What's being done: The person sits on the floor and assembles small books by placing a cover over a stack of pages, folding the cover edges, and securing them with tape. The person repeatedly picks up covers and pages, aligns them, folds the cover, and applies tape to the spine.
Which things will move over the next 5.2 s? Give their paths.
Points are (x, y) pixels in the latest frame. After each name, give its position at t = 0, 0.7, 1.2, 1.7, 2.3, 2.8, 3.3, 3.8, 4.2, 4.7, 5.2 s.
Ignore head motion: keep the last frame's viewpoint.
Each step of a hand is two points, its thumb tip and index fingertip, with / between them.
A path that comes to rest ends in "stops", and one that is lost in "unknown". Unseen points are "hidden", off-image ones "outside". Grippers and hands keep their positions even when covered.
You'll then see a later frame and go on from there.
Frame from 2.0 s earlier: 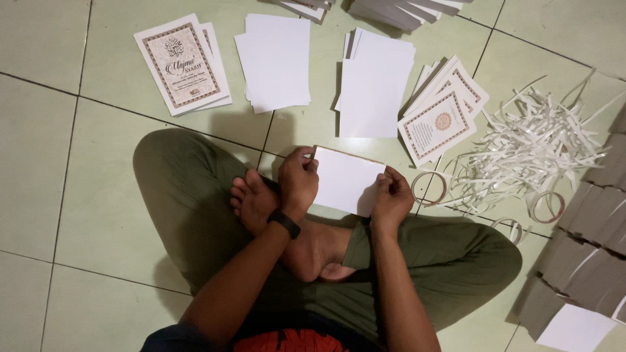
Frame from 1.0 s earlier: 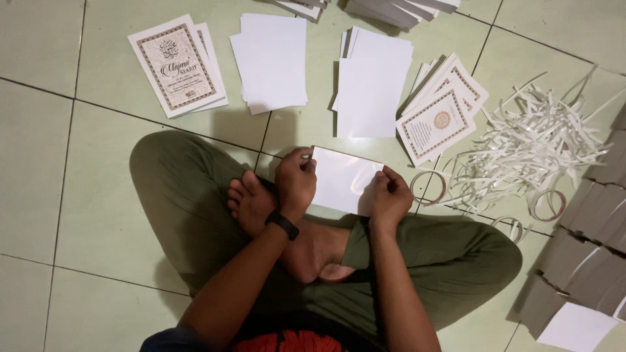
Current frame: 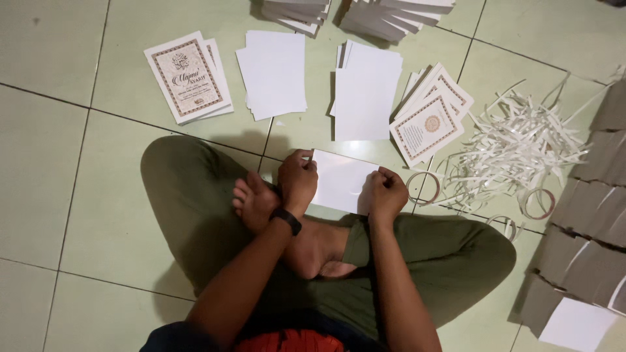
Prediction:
small book with ornate title page: (343, 183) (342, 184) (343, 187) (352, 202) (324, 287) (319, 304) (324, 306) (331, 296) (338, 274) (346, 256) (351, 230)
blank white sheet: (342, 182) (340, 183) (343, 185) (363, 206) (306, 278) (310, 302) (314, 305) (321, 302) (327, 300) (331, 294) hidden
white tape backing strip: hidden hidden hidden hidden hidden hidden hidden hidden (351, 291) (355, 287) (433, 222)
left hand: (310, 161)/(312, 154) (338, 156)/(315, 149) (320, 152)/(314, 158) (342, 190)/(332, 170) (332, 267)/(323, 259) (324, 296)/(328, 264) (331, 312)/(333, 268) (334, 300)/(330, 267) (325, 303)/(343, 274) (330, 305)/(346, 274) (341, 224)/(340, 198)
right hand: (379, 175)/(380, 170) (343, 158)/(377, 162) (377, 165)/(377, 170) (357, 204)/(379, 211) (327, 268)/(325, 266) (328, 296)/(330, 292) (336, 300)/(333, 301) (335, 309)/(337, 305) (338, 309)/(342, 310) (347, 306)/(346, 305) (490, 213)/(486, 218)

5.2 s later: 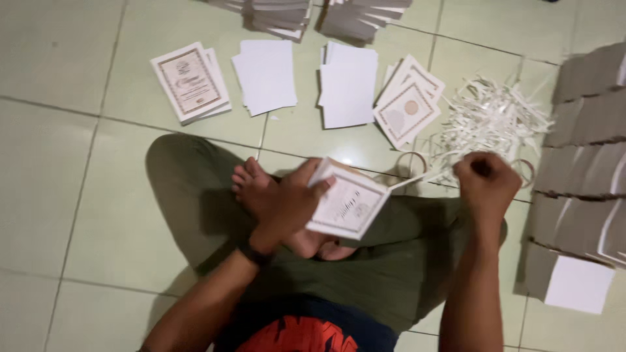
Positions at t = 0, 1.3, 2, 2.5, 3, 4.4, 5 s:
small book with ornate title page: (348, 200) (331, 169) (335, 167) (334, 175) (334, 175) (334, 170) (334, 169)
printed cover sheet with round emblem: (406, 113) (418, 96) (423, 117) (363, 150) (332, 165) stops
left hand: (337, 181)/(334, 161) (316, 153)/(305, 135) (327, 151)/(324, 139) (329, 137)/(331, 134) (302, 154)/(303, 145) (303, 149)/(301, 142) (304, 146)/(302, 139)
right hand: (469, 159)/(466, 165) (441, 106)/(445, 103) (451, 132)/(456, 130) (381, 165)/(392, 154) (363, 169)/(363, 165) (360, 168)/(366, 158) (360, 168)/(366, 159)

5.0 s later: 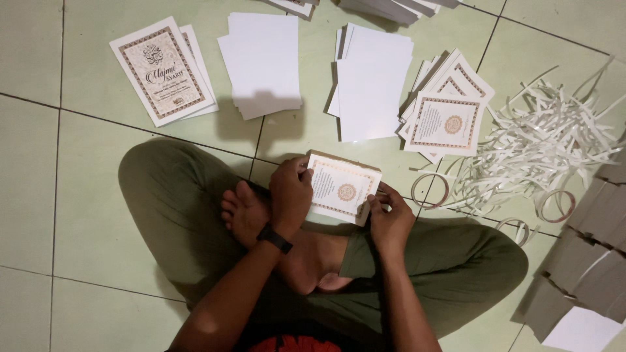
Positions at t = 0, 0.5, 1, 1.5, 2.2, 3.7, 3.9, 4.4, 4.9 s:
thin roll of double-sided tape: (430, 190) (430, 190) (430, 190) (430, 190) (430, 190) hidden (430, 189) (364, 264) (357, 344)
left hand: (309, 169)/(308, 157) (307, 166)/(305, 156) (307, 168)/(307, 158) (307, 170)/(307, 157) (307, 169)/(309, 156) (305, 155)/(307, 158) (310, 163)/(301, 154) (350, 286)/(361, 265) (326, 339)/(348, 319)
right hand: (373, 197)/(381, 184) (372, 196)/(380, 184) (373, 196)/(380, 185) (372, 195)/(380, 184) (373, 196)/(381, 185) (414, 179)/(418, 179) (420, 201)/(427, 198) (385, 292)/(388, 281) outside/(389, 342)

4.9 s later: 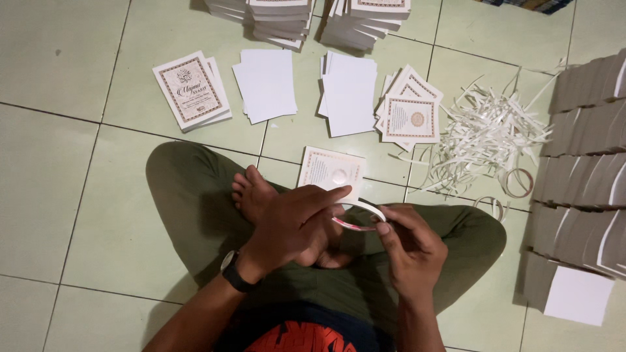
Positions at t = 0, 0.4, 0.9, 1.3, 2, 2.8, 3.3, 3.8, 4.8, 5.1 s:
thin roll of double-sided tape: (357, 215) (360, 211) (354, 197) (368, 186) (378, 169) (377, 171) (376, 171) (378, 172) (382, 178) (382, 177)
left hand: (332, 211)/(347, 189) (349, 211)/(355, 191) (351, 213)/(351, 210) (320, 156)/(320, 159) (307, 149)/(310, 150) (306, 148)/(308, 149) (305, 149)/(307, 150) (308, 149)/(307, 153) (335, 166)/(343, 153) (318, 162)/(321, 148)
right hand: (381, 223)/(381, 212) (374, 220)/(379, 210) (357, 219)/(361, 208) (370, 175)/(371, 175) (373, 161)/(375, 160) stops

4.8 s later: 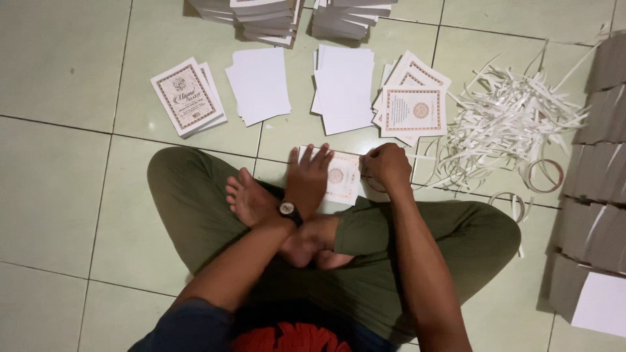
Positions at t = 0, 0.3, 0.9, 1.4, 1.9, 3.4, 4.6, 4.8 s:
small book with ornate title page: (331, 177) (331, 177) (331, 177) (331, 177) (331, 177) (325, 176) (307, 173) (307, 173)
printed cover sheet with round emblem: (331, 176) (331, 176) (331, 176) (331, 176) (331, 176) (324, 175) (307, 172) (307, 172)
thin roll of double-sided tape: (376, 176) (375, 175) (379, 176) (380, 176) (386, 175) (440, 180) stops
blank white sheet: (345, 99) (345, 99) (345, 99) (345, 99) (345, 99) (341, 97) (243, 120) (240, 120)
left hand: (325, 165)/(332, 152) (307, 162)/(309, 148) (356, 182)/(355, 155) (353, 177)/(354, 155) (357, 182)/(354, 160) (301, 168)/(295, 166) (224, 135)/(221, 132) (221, 135)/(220, 130)
right hand: (368, 158)/(370, 158) (364, 160)/(366, 161) (363, 156)/(368, 157) (363, 160)/(367, 160) (375, 162)/(377, 160) (348, 133)/(347, 108) (302, 148)/(306, 149) (304, 148)/(310, 152)

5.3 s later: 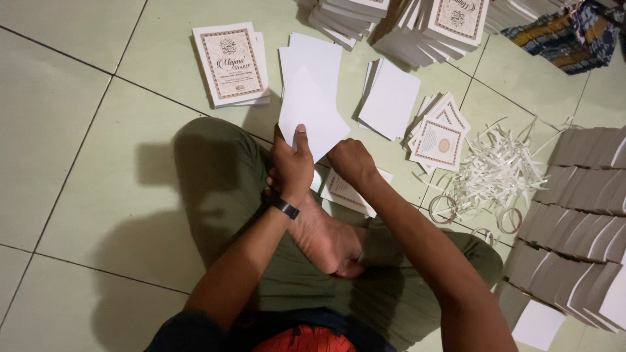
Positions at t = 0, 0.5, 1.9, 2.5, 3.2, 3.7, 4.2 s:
blank white sheet: (312, 114) (310, 115) (410, 215) (435, 210) (400, 232) (381, 227) (385, 233)
left hand: (298, 127)/(294, 120) (296, 126)/(289, 119) (387, 221)/(406, 203) (426, 232)/(425, 217) (394, 230)/(387, 197) (393, 214)/(377, 215) (380, 234)/(381, 217)
right hand: (341, 154)/(346, 162) (342, 157)/(344, 155) (405, 220)/(417, 191) (437, 210)/(439, 205) (387, 257)/(429, 205) (373, 256)/(399, 215) (392, 281)/(363, 244)

